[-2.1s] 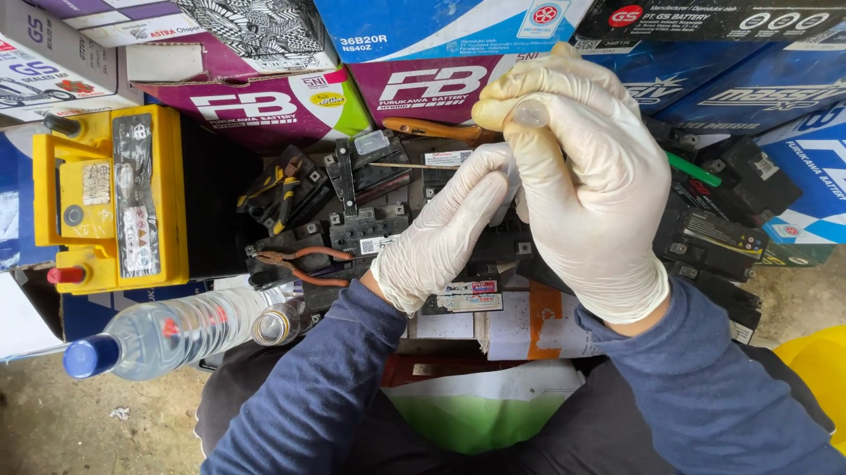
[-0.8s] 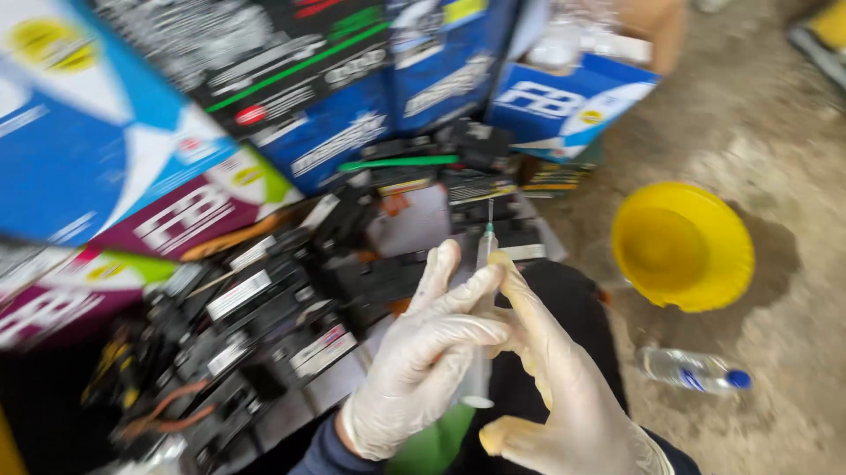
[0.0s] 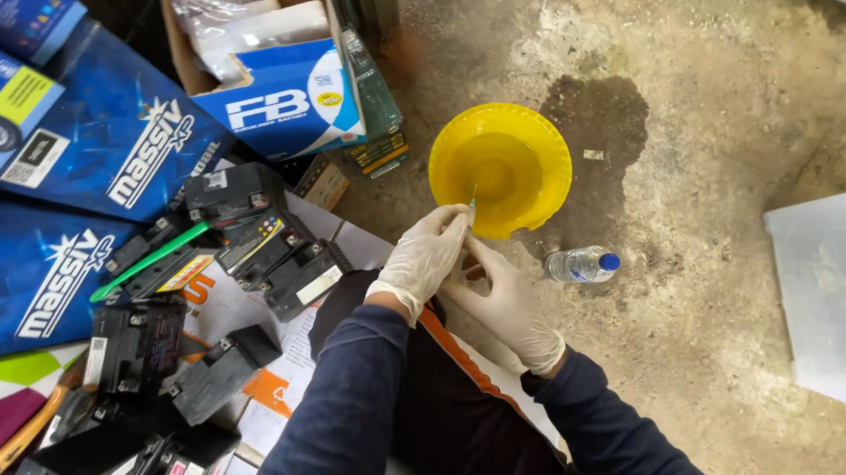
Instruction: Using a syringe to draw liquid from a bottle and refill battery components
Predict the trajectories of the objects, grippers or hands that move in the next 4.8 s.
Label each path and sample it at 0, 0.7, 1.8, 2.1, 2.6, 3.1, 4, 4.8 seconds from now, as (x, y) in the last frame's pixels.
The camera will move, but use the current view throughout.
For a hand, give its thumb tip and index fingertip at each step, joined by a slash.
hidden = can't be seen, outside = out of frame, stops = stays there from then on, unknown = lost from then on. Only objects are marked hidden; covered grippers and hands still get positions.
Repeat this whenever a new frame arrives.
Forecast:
clear plastic syringe: (463, 244) (479, 235) (471, 221) (472, 216) (468, 219) (395, 222) outside outside
left hand: (477, 216)/(475, 210) (499, 208)/(490, 219) (483, 200)/(468, 206) (483, 201)/(465, 207) (471, 207)/(458, 204) (372, 256)/(377, 198) outside outside
right hand: (432, 283)/(454, 228) (451, 265)/(457, 240) (459, 229)/(463, 205) (458, 227)/(461, 205) (462, 222)/(461, 209) (389, 258)/(384, 228) outside outside

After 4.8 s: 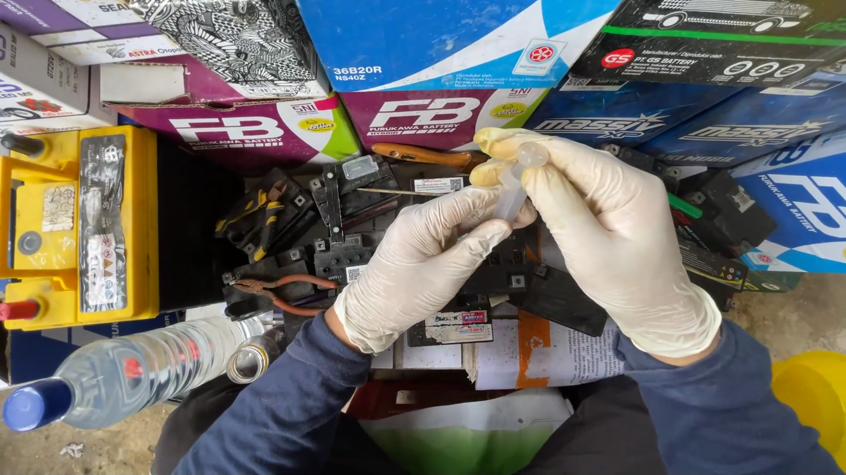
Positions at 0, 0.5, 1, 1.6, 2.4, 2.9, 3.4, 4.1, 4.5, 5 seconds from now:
clear plastic syringe: (512, 195) (509, 194) (489, 220) (485, 225) (485, 212) (488, 203) (489, 203) (490, 204) (488, 215) (489, 216)
left hand: (505, 230)/(528, 196) (503, 229)/(527, 210) (491, 246)/(508, 225) (491, 258)/(507, 236) (494, 242)/(504, 228) (494, 238)/(507, 202) (492, 238)/(505, 224) (492, 235)/(507, 226) (468, 208)/(492, 181) (484, 195)/(510, 210)
right hand: (532, 168)/(501, 142) (526, 167)/(493, 142) (493, 202)/(475, 195) (483, 216)/(467, 213) (485, 186)/(470, 180) (490, 171)/(473, 168) (495, 166)/(481, 149) (488, 171)/(474, 157) (487, 179)/(472, 173) (489, 183)/(470, 176)

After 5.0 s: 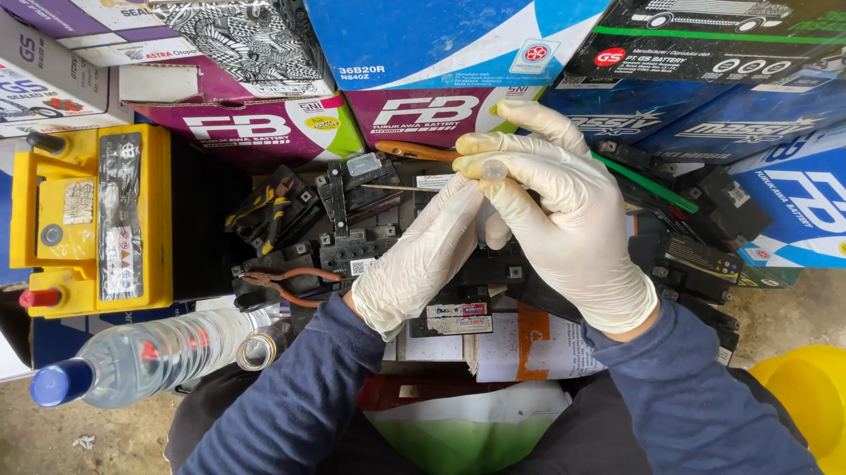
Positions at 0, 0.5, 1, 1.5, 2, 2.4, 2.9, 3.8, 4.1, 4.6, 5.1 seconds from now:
clear plastic syringe: (488, 205) (493, 197) (514, 180) (507, 188) (499, 192) (496, 197) (479, 169) (126, 416) outside (164, 468) (278, 448)
left hand: (483, 185)/(508, 200) (482, 188)/(501, 222) (488, 205)/(533, 198) (492, 206)/(528, 189) (490, 200)/(511, 217) (487, 198)/(502, 215) (471, 185)/(500, 197) (146, 410)/(168, 429) outside (169, 453)/(187, 453) (249, 449)/(259, 437)
right hand: (487, 172)/(469, 167) (486, 157)/(477, 143) (517, 122)/(504, 118) (509, 129)/(497, 120) (502, 145)/(493, 130) (499, 155)/(488, 137) (525, 155)/(526, 83) (432, 382)/(429, 331) (349, 401)/(339, 350) outside/(239, 385) (303, 423)/(288, 380)

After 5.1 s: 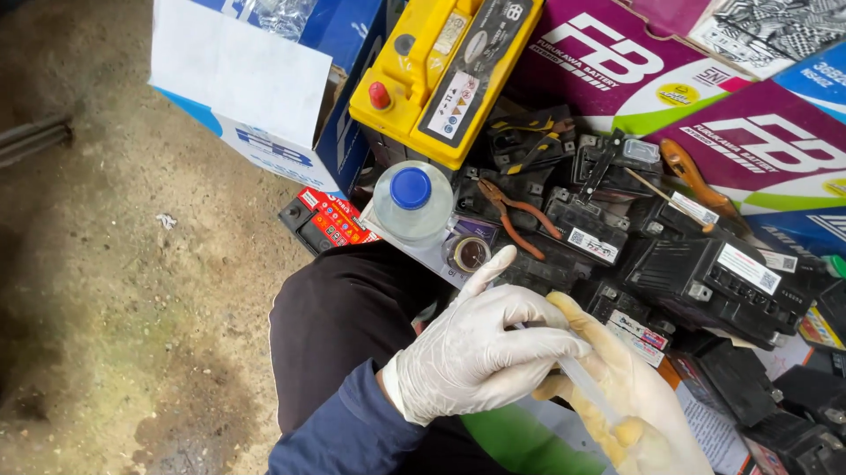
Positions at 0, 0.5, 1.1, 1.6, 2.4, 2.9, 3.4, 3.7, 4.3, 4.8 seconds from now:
clear plastic syringe: (571, 363) (537, 335) (533, 332) (535, 326) (521, 296) (531, 293) (729, 348) outside outside outside
left hand: (551, 348)/(582, 346) (470, 321)/(484, 312) (499, 297)/(530, 295) (503, 294)/(534, 293) (502, 279)/(531, 303) (512, 275)/(545, 287) (702, 322)/(748, 342) outside outside outside
right hand: (637, 361)/(559, 305) (595, 399)/(533, 303) (602, 406)/(520, 296) (594, 383)/(526, 293) (553, 329)/(525, 279) (536, 314)/(528, 279) (730, 394)/(730, 354) outside outside outside

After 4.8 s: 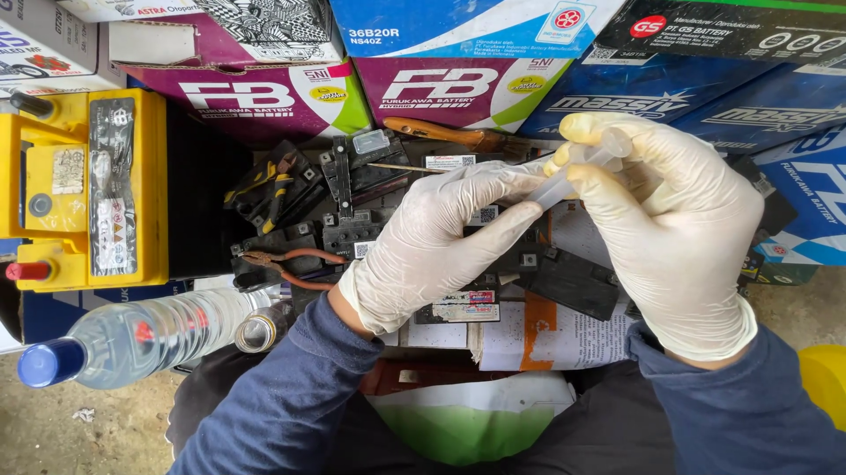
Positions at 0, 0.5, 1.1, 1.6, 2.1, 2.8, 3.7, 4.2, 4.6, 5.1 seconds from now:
clear plastic syringe: (568, 177) (565, 201) (552, 213) (547, 212) (524, 223) (514, 205) (510, 192) (513, 190) (512, 194) (513, 187)
left hand: (535, 211)/(551, 182) (530, 226)/(537, 193) (522, 233)/(532, 207) (519, 233)/(529, 201) (516, 250)/(527, 211) (511, 241)/(527, 207) (509, 229)/(522, 208) (505, 188)/(529, 186) (515, 178)/(547, 166) (515, 172)/(533, 192)
right hand: (571, 164)/(589, 125) (569, 193)/(582, 158) (557, 213)/(567, 181) (573, 197)/(554, 183) (538, 212)/(524, 201) (526, 194)/(509, 179) (517, 160)/(496, 146) (525, 159)/(507, 149) (528, 156)/(493, 141) (524, 148)/(501, 136)

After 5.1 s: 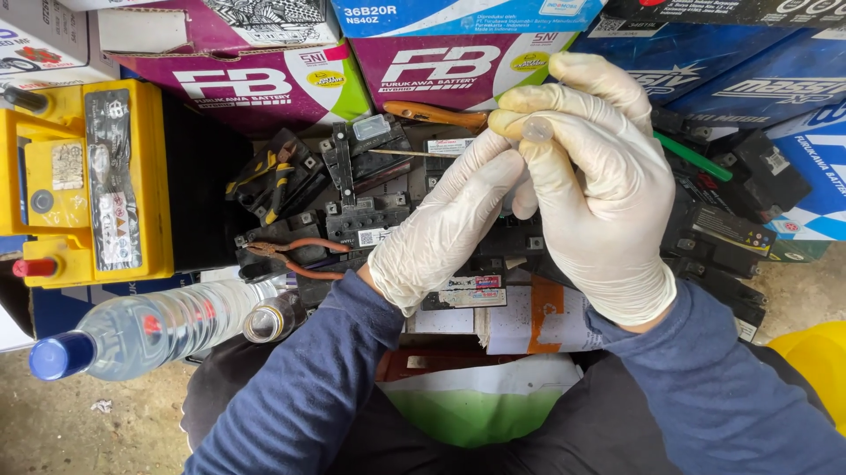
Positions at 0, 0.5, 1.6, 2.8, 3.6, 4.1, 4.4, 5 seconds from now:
clear plastic syringe: (524, 169) (531, 157) (529, 157) (528, 157) (531, 154) (537, 144) stops
left hand: (525, 153)/(543, 173) (517, 159)/(561, 153) (521, 164)/(537, 185) (519, 166)/(540, 180) (518, 165)/(549, 161) (522, 161)/(562, 159) (519, 162)/(552, 172) (519, 163)/(547, 178)
right hand: (535, 128)/(509, 116) (544, 104)/(515, 98) (540, 108)/(513, 102) (541, 107)/(513, 102) (545, 103)/(519, 94) (557, 87)/(534, 88) (556, 87)/(527, 87) (554, 87)/(526, 82)

